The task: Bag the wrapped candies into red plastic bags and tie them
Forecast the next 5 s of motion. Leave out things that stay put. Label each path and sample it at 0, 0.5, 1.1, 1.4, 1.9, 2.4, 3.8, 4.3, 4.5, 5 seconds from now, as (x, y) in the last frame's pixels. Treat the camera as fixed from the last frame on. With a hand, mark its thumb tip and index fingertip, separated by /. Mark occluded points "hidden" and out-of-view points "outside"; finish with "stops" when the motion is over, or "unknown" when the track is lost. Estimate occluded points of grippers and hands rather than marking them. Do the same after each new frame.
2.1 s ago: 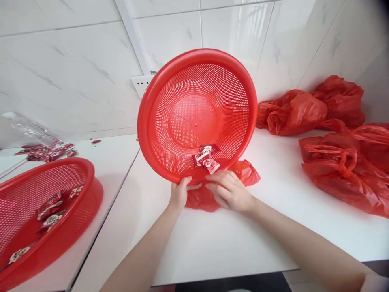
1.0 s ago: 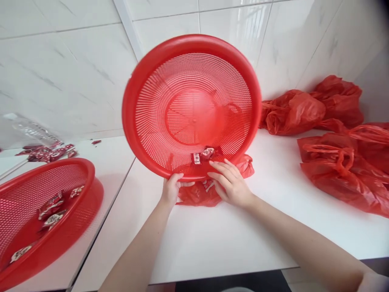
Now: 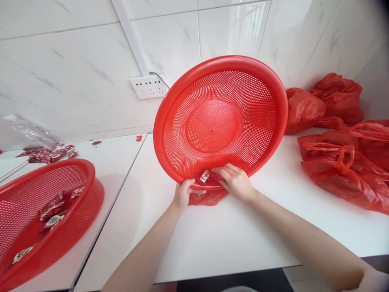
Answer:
red plastic colander basket: (219, 122) (142, 96) (155, 99) (166, 101) (179, 106) (169, 117) (223, 119) (148, 125) hidden outside
red plastic colander basket: (43, 217) (43, 217) (43, 217) (43, 217) (43, 217) (43, 217) (123, 153) hidden hidden hidden
red plastic bag: (207, 197) (207, 197) (210, 180) (210, 185) stops
dark red wrapped candies: (217, 175) (223, 171) (216, 186) stops
small white and red wrapped candy: (205, 176) (190, 154) (193, 158) (198, 160) (206, 180) stops
left hand: (195, 178)/(198, 175) (165, 167)/(160, 156) (169, 169)/(165, 158) (176, 170)/(171, 159) (180, 172)/(175, 162) (171, 171)/(171, 165) (134, 170)/(137, 169) unknown
right hand: (217, 177)/(212, 173) (221, 168)/(217, 163) (228, 166)/(225, 158) (225, 170)/(220, 159) (217, 183)/(204, 176) (226, 162)/(220, 158) (241, 158)/(237, 160) (205, 179)/(200, 184) (135, 215)/(132, 224) (47, 286)/outside

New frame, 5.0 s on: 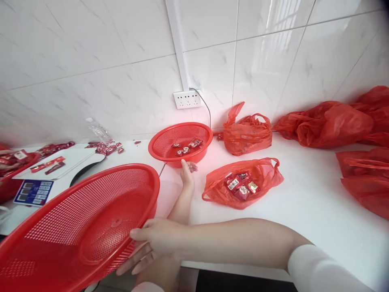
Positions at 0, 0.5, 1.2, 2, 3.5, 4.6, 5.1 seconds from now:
red plastic colander basket: (85, 227) (109, 190) stops
red plastic bag: (242, 183) (242, 183) (245, 182) (256, 144) (255, 181) (238, 172) (243, 159)
right hand: (127, 232)/(117, 247) (117, 250)/(116, 238) (268, 161)/(279, 164) (306, 107)/(313, 80) (252, 136)/(240, 132) (287, 123)/(288, 116) (282, 164)/(274, 160)

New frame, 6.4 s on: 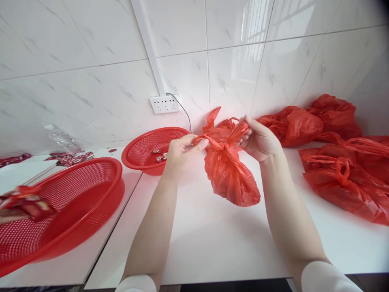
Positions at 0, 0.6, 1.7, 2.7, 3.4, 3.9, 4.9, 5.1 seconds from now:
red plastic bag: (230, 170) (226, 145) (253, 159) (359, 166) stops
red bag stuffed with spare bags: (224, 128) (224, 128) (224, 128) (224, 128) (229, 139) (245, 132) (224, 151) (224, 153)
left hand: (207, 141)/(209, 146) (177, 131)/(177, 155) (185, 151)/(178, 157) (182, 156)/(175, 158) (182, 156)/(178, 160) (181, 156)/(179, 157) (219, 172)/(221, 172) (221, 183)/(218, 182)
right hand: (245, 115)/(251, 131) (271, 116)/(278, 127) (263, 152)/(254, 150) (244, 133)/(241, 124) (237, 141)/(237, 146) (254, 118)/(253, 106) (231, 162)/(233, 162) (236, 166)/(228, 153)

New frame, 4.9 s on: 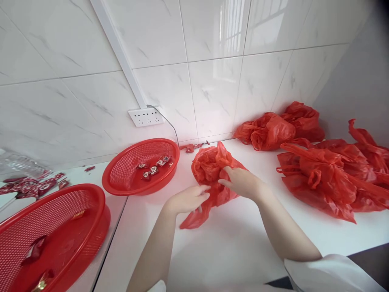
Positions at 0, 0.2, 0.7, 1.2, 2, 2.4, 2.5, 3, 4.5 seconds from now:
red bag stuffed with spare bags: (214, 172) (214, 171) (217, 151) stops
red plastic bag: hidden hidden (194, 170) (198, 175) (208, 177) (210, 189) (211, 187) (199, 193) (202, 186)
left hand: (210, 194)/(212, 189) (214, 202)/(210, 199) (190, 169)/(191, 171) (172, 155)/(182, 162) (208, 177)/(214, 173) (200, 189)/(199, 190) (196, 191)/(193, 193) (186, 187)/(186, 192) (190, 202)/(185, 185)
right hand: (221, 180)/(223, 178) (225, 181)/(217, 168) (237, 158)/(233, 145) (217, 163)/(212, 165) (215, 168)/(212, 171) (232, 176)/(224, 168) (242, 174)/(236, 165) (227, 198)/(225, 202) unknown

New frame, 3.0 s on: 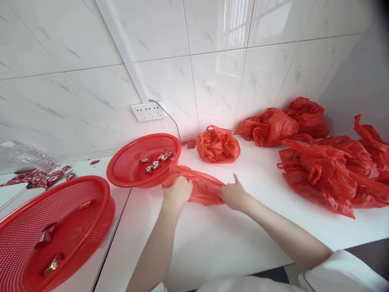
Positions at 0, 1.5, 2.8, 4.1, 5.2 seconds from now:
red plastic colander basket: (145, 160) (145, 160) (145, 160) (151, 137) (161, 136)
red plastic bag: (199, 186) (202, 180) (202, 199) (193, 187) (193, 187)
white and red wrapped candies: hidden hidden hidden (176, 154) (198, 161)
red patterned candy packet: hidden hidden hidden (181, 146) (191, 156)
left hand: (187, 180)/(187, 185) (190, 194)/(186, 178) unknown

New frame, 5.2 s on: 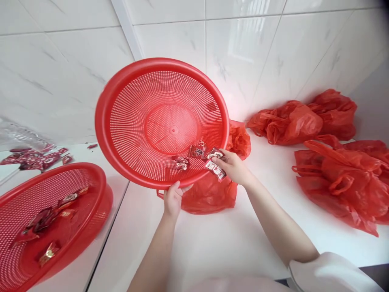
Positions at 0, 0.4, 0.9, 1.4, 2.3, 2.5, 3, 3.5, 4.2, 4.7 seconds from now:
red plastic colander basket: (164, 125) (143, 126) (148, 126) (184, 128) (186, 127) (185, 127) (182, 127) (161, 123) stops
white and red wrapped candies: (215, 164) (210, 187) (218, 185) stops
red patterned candy packet: (198, 150) (183, 149) (186, 149) (205, 156) (213, 158) (213, 159) (220, 160) (207, 193) (203, 176) (204, 176)
left hand: (180, 180)/(174, 171) (170, 178)/(163, 168) (172, 178)/(166, 168) (187, 182)/(180, 171) (183, 183)/(178, 171) (182, 182)/(177, 170) (182, 182)/(177, 170) (177, 180)/(169, 170) stops
right hand: (212, 159)/(208, 157) (206, 181)/(202, 175) (212, 175)/(210, 176) (205, 167)/(206, 156) (214, 156)/(215, 159) (215, 157)/(218, 159) (222, 148)/(226, 160) (203, 189)/(206, 192) (204, 174)/(204, 176) (209, 171)/(207, 176)

